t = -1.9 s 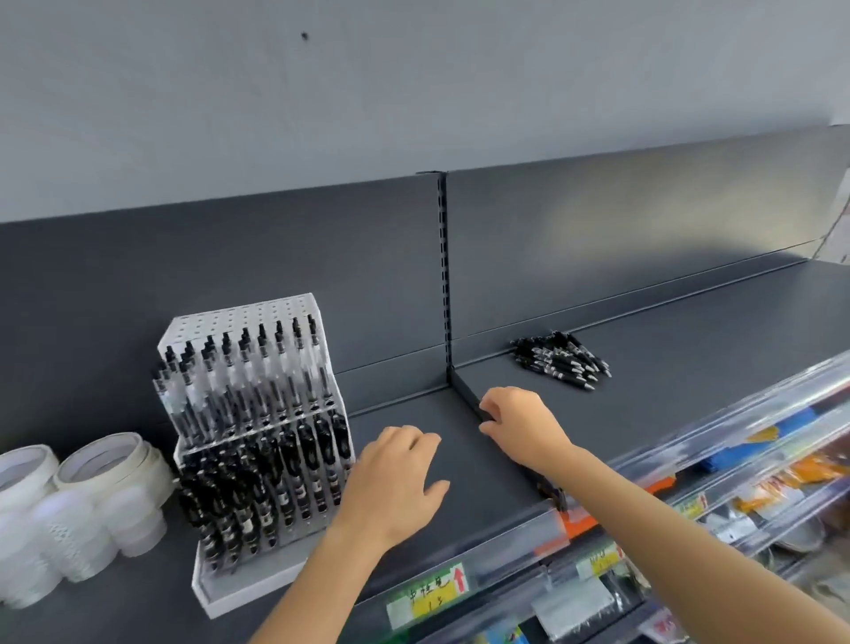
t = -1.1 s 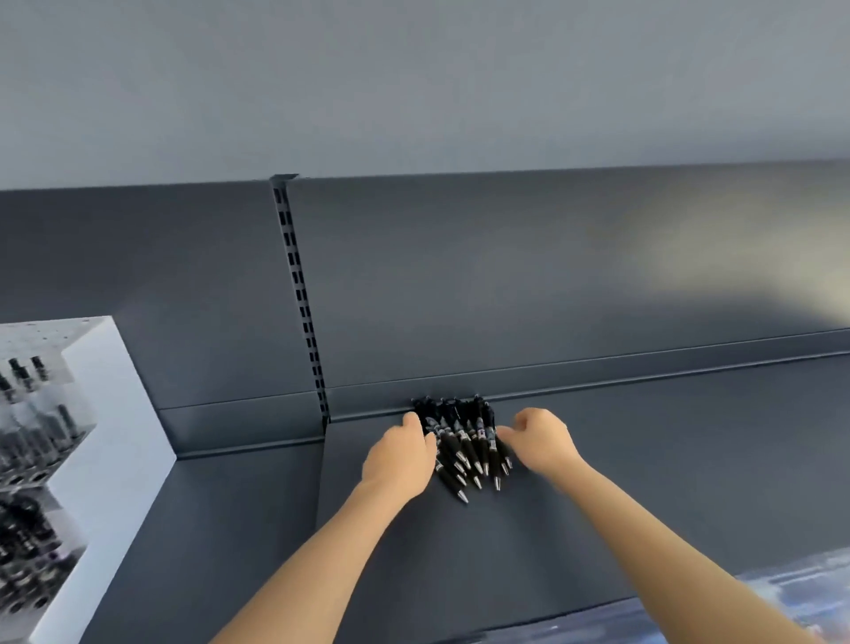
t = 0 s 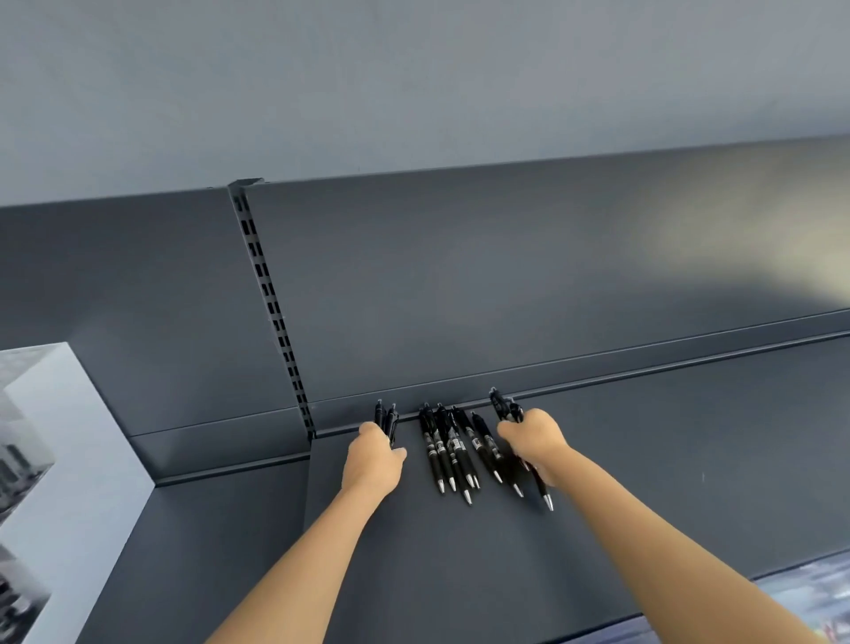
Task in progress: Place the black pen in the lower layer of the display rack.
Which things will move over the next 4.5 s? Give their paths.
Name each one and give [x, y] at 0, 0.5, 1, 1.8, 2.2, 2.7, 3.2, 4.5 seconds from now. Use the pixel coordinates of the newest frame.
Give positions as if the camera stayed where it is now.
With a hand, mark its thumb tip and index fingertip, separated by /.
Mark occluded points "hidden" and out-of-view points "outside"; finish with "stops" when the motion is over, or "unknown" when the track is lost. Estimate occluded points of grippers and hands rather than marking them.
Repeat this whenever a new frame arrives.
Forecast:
bunch of black pens: [384, 436] [368, 478] [218, 571] outside outside outside outside outside
bunch of black pens: [521, 445] [473, 444] [308, 493] outside outside outside outside outside
left hand: [392, 447]/[380, 446] [405, 462]/[383, 459] [277, 559]/[254, 540] outside outside outside outside outside
right hand: [507, 434]/[520, 434] [442, 434]/[445, 440] [273, 484]/[283, 505] outside outside outside outside outside

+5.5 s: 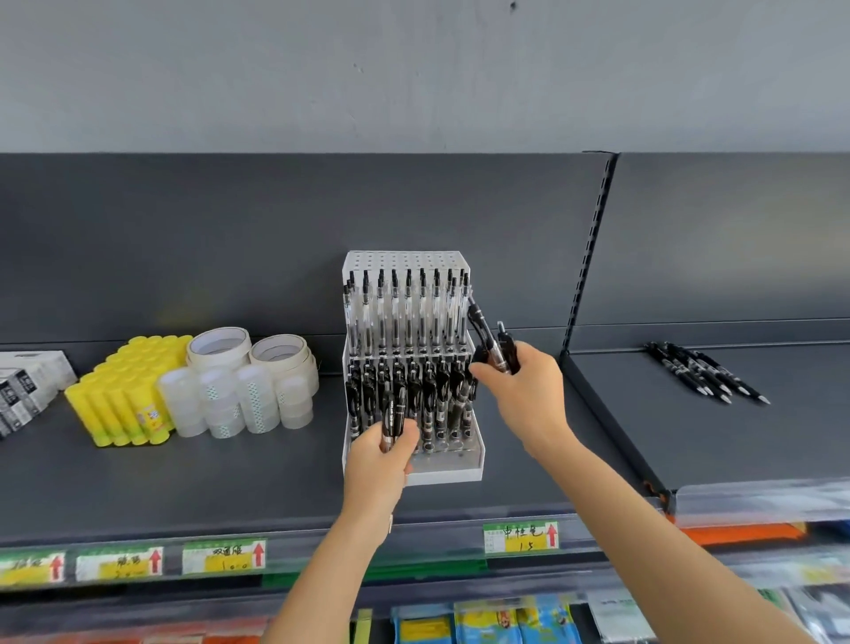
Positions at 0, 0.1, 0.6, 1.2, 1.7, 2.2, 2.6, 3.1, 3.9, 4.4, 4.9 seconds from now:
bunch of black pens: [392, 432] [388, 428] [387, 452] [425, 425] [403, 416] [394, 413] [400, 397] [366, 378] [312, 372] [316, 359] [332, 387]
bunch of black pens: [491, 344] [479, 346] [453, 374] [481, 374] [472, 368] [489, 372] [468, 436] [504, 382] [475, 402] hidden hidden
left hand: [414, 419]/[413, 446] [407, 416]/[406, 446] [399, 452]/[404, 458] [440, 421]/[447, 432] [420, 420]/[413, 449] [414, 423]/[409, 444] [440, 400]/[425, 417] [408, 375]/[405, 381] [351, 380]/[347, 378] [348, 371]/[336, 377] [360, 402]/[341, 409]
right hand: [477, 363]/[498, 378] [469, 364]/[489, 380] [443, 389]/[467, 399] [461, 395]/[487, 411] [462, 382]/[483, 396] [468, 382]/[490, 403] [446, 437]/[470, 453] [503, 358]/[495, 356] [479, 392]/[489, 386] [437, 406]/[432, 394] [432, 419]/[423, 404]

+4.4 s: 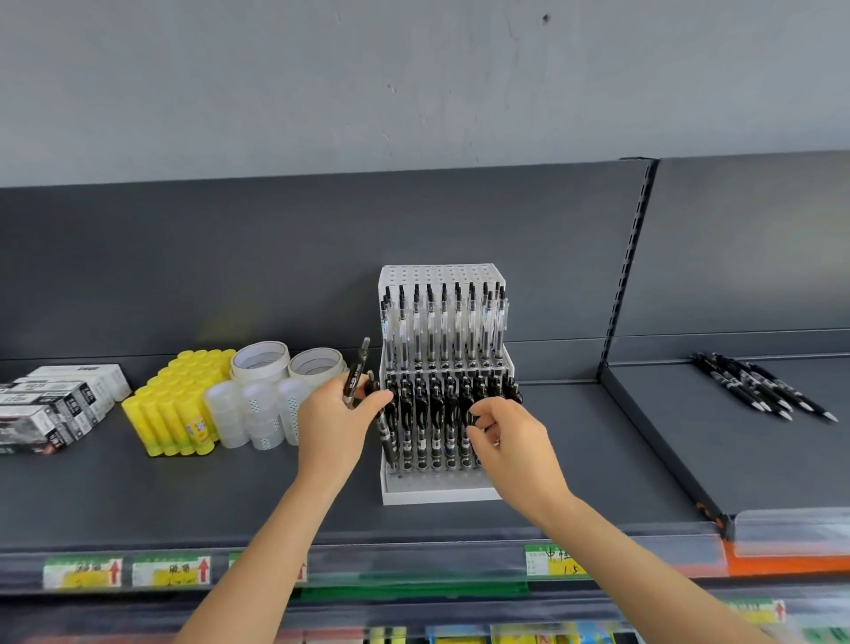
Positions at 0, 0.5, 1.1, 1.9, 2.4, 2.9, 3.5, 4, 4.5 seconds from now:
bunch of black pens: [356, 376] [371, 402] [391, 420] hidden hidden hidden hidden hidden hidden
bunch of black pens: [746, 385] [746, 385] [746, 385] [746, 385] [746, 385] [746, 385] [746, 385] [742, 391] [731, 366]
bunch of black pens: [794, 392] [794, 392] [794, 392] [794, 392] [794, 392] [794, 392] [794, 392] [793, 382] [828, 355]
left hand: [387, 387]/[376, 393] [398, 418]/[379, 424] [411, 441]/[394, 445] [395, 511]/[371, 436] [423, 532]/[405, 455] [666, 478]/[641, 405] [775, 382]/[740, 367] [763, 387]/[710, 360] [737, 387]/[712, 369]
right hand: [476, 422]/[470, 411] [470, 436]/[461, 420] [392, 421]/[390, 412] [410, 410]/[412, 404] [423, 429]/[435, 407] [703, 436]/[705, 416] [823, 382]/[817, 373] [802, 393]/[813, 385] [821, 366]/[847, 372]

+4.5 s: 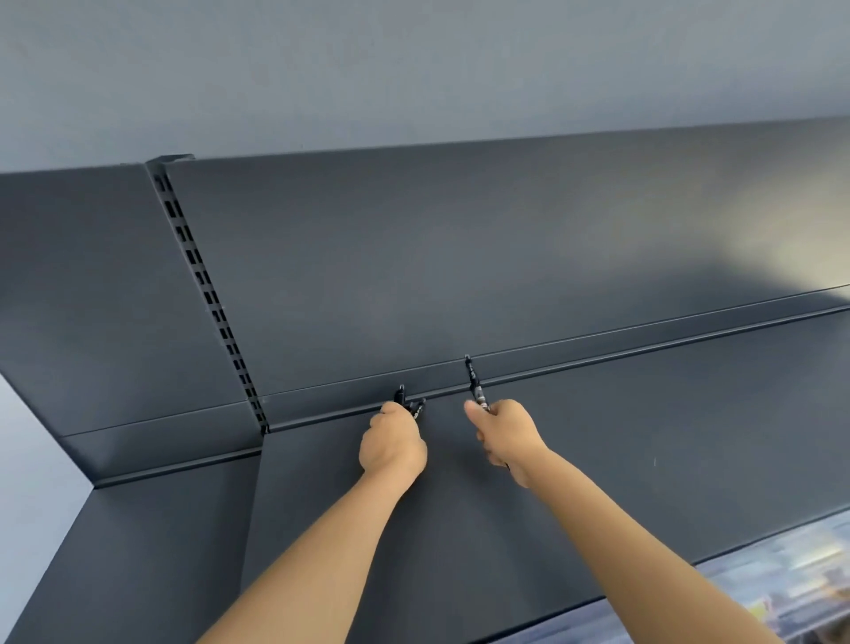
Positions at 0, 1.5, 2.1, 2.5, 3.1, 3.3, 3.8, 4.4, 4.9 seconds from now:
bunch of black pens: [408, 412] outside outside outside outside outside outside outside outside
bunch of black pens: [481, 398] outside outside outside outside outside outside outside outside
left hand: [403, 442]/[385, 419] outside outside outside outside outside outside outside outside
right hand: [474, 412]/[490, 421] outside outside outside outside outside outside outside outside

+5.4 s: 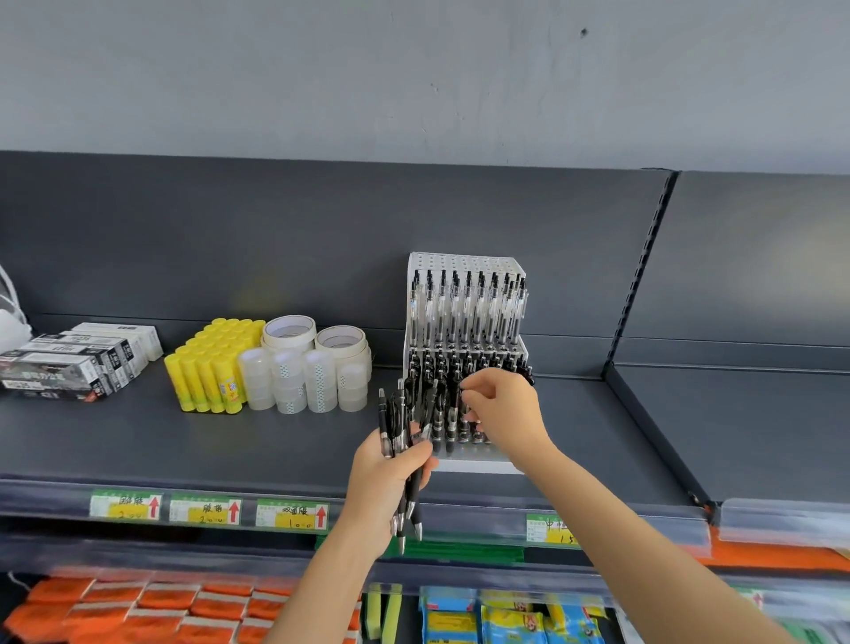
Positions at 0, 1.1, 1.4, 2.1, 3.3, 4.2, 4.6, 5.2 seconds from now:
bunch of black pens: [404, 463] [434, 446] [413, 451] [402, 453] [417, 462] [466, 448] [451, 414] [443, 420]
left hand: [428, 444]/[422, 437] [461, 426]/[454, 425] [435, 437]/[425, 442] [425, 442]/[415, 439] [430, 431]/[430, 443] [487, 425]/[490, 425] [463, 424]/[452, 436] [455, 435]/[451, 441]
right hand: [474, 392]/[461, 391] [475, 380]/[491, 389] [473, 367]/[494, 374] [454, 401]/[480, 407] [495, 384]/[497, 385] [507, 390]/[519, 402] [531, 370]/[534, 385] [506, 391]/[507, 385]

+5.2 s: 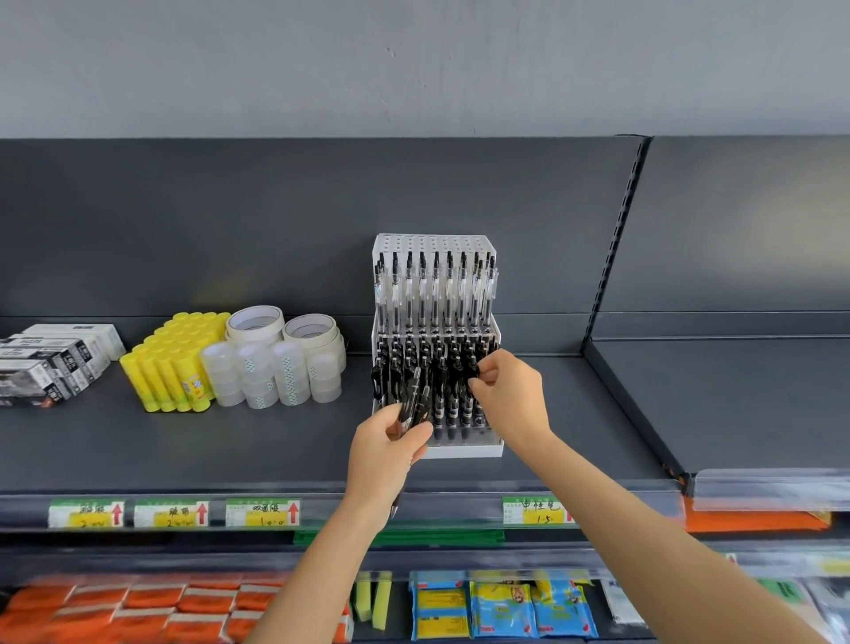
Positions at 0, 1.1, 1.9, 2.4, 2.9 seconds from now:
bunch of black pens: [412, 409] [427, 391] [470, 395] hidden hidden
black pen: hidden hidden hidden [517, 371] [500, 386]
left hand: [424, 424]/[421, 430] [433, 403]/[434, 425] [465, 411]/[465, 407] [466, 434]/[450, 388] [451, 444]/[433, 400]
right hand: [477, 375]/[479, 369] [499, 351]/[497, 354] [467, 384]/[478, 393] [527, 348]/[528, 337] [508, 373]/[507, 364]

